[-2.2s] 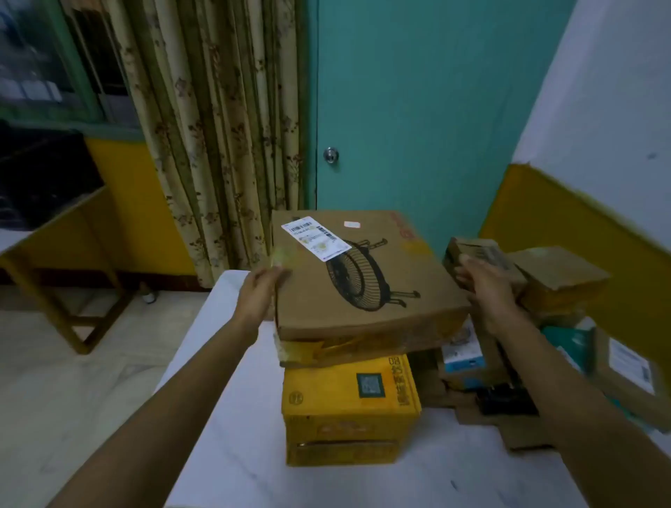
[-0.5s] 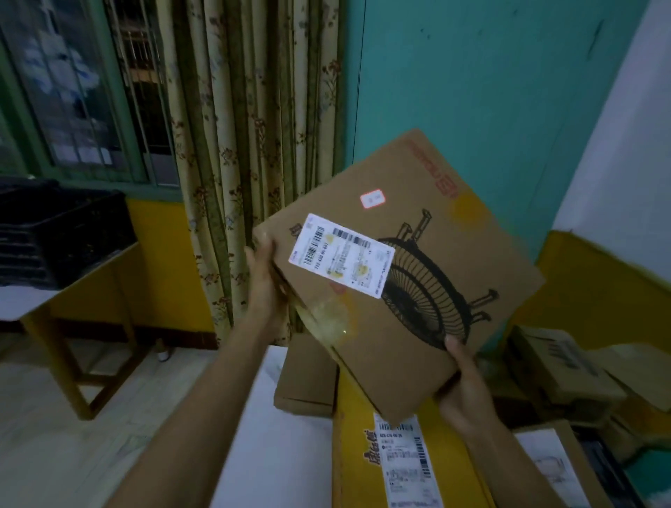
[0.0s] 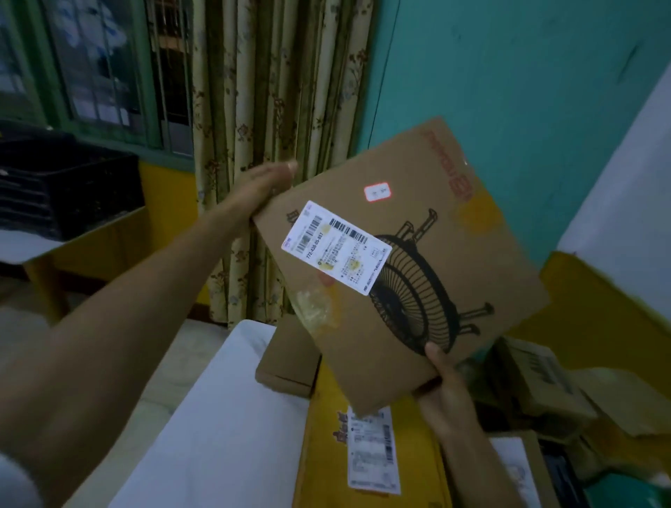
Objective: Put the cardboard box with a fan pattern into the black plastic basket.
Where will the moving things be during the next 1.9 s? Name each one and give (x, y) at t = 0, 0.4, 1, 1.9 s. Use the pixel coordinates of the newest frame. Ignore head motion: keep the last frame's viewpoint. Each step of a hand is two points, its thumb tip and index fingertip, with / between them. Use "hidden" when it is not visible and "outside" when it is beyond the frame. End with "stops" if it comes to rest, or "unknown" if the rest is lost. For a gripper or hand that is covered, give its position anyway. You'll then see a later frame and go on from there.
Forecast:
brown cardboard box with fan pattern: (401, 266) (398, 265) (349, 256) (257, 255)
left hand: (295, 168)/(293, 180) (325, 221)/(320, 196) (303, 186)/(321, 144) (110, 250)/(155, 254)

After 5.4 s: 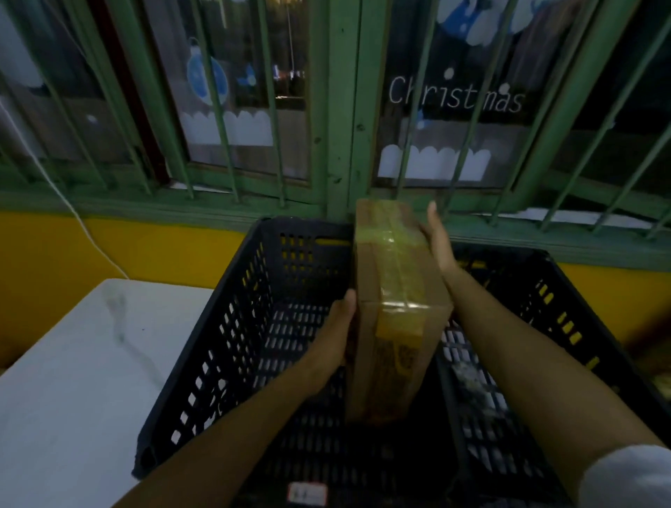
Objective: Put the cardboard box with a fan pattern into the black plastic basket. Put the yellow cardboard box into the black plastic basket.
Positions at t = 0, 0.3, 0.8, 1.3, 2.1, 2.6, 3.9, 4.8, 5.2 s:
brown cardboard box with fan pattern: (394, 309) (390, 310) (381, 317) (357, 317) (328, 301) (373, 340) (373, 317) (418, 352) hidden
left hand: (355, 294)/(373, 299) (372, 307)/(369, 295) (363, 317)/(362, 304) (345, 298)/(350, 295) (371, 320)/(307, 247) (384, 341)/(352, 274) (370, 300)/(370, 290) outside unknown
right hand: (422, 204)/(388, 220) (395, 261)/(404, 248) (400, 268)/(407, 258) (381, 267)/(393, 256) (382, 201)/(356, 218) (392, 204)/(387, 219) (420, 309)/(428, 295) outside unknown

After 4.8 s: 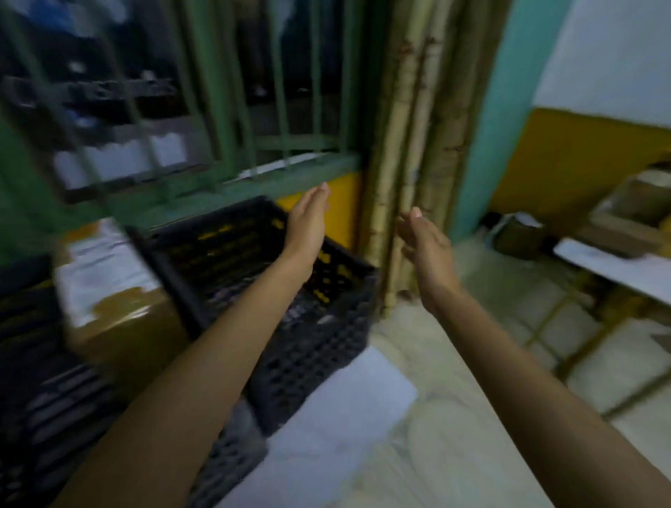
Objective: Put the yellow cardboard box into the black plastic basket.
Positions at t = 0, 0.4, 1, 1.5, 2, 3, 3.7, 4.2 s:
left hand: (326, 187)/(331, 188) (630, 209)/(617, 210) outside outside outside outside outside outside
right hand: (411, 213)/(395, 213) outside outside outside outside outside outside outside

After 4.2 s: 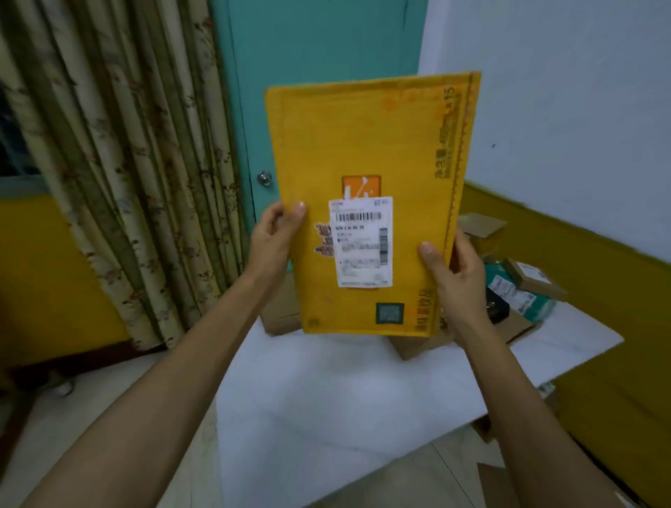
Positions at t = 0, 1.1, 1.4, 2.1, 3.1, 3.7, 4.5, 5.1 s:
yellow cardboard box: (369, 209) (286, 225) (275, 235) outside outside outside outside outside
left hand: (310, 212)/(298, 198) (246, 248)/(225, 224) (236, 260)/(210, 237) outside unknown
right hand: (423, 243)/(433, 215) (328, 264)/(345, 226) (318, 272)/(330, 231) outside outside outside outside outside

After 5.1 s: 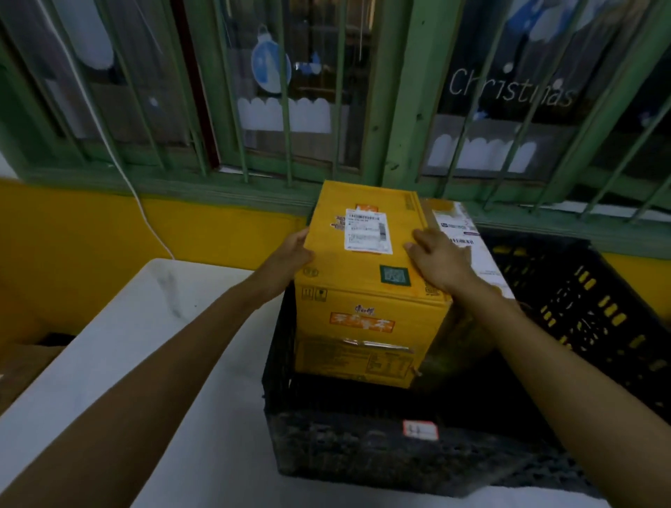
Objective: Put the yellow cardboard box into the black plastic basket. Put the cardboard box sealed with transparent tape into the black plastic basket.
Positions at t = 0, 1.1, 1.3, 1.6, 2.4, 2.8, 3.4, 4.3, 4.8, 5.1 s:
yellow cardboard box: (367, 283) (356, 309) (360, 311) (360, 311) hidden hidden hidden hidden hidden hidden
left hand: (316, 252)/(318, 228) (353, 293)/(342, 278) (380, 230)/(388, 239) (550, 226)/(564, 237) unknown
right hand: (408, 241)/(412, 236) (371, 285)/(387, 265) (387, 236)/(388, 236) outside/(641, 290) unknown

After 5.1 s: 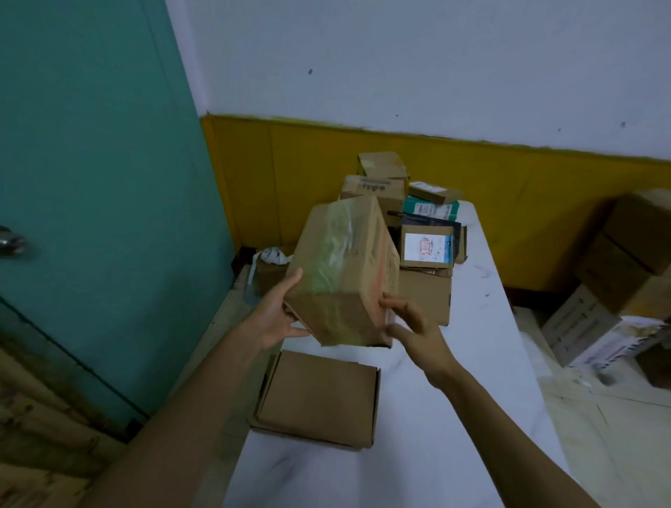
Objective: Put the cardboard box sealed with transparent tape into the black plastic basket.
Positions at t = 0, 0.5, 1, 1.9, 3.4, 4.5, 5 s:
small cardboard box sealed with transparent tape: (343, 272) (381, 292) (360, 269) (353, 249) (388, 256) (362, 250) (353, 269)
left hand: (306, 272)/(315, 280) (330, 294)/(337, 297) (288, 243)/(304, 243) (318, 299)/(330, 300) (235, 209)/(325, 250) (299, 210)/(345, 216) (286, 228)/(334, 228)
right hand: (384, 316)/(378, 301) (452, 298)/(416, 295) (402, 303)/(424, 267) (427, 226)/(383, 239) (467, 232)/(472, 211) (413, 233)/(437, 179) (402, 245)/(414, 210)

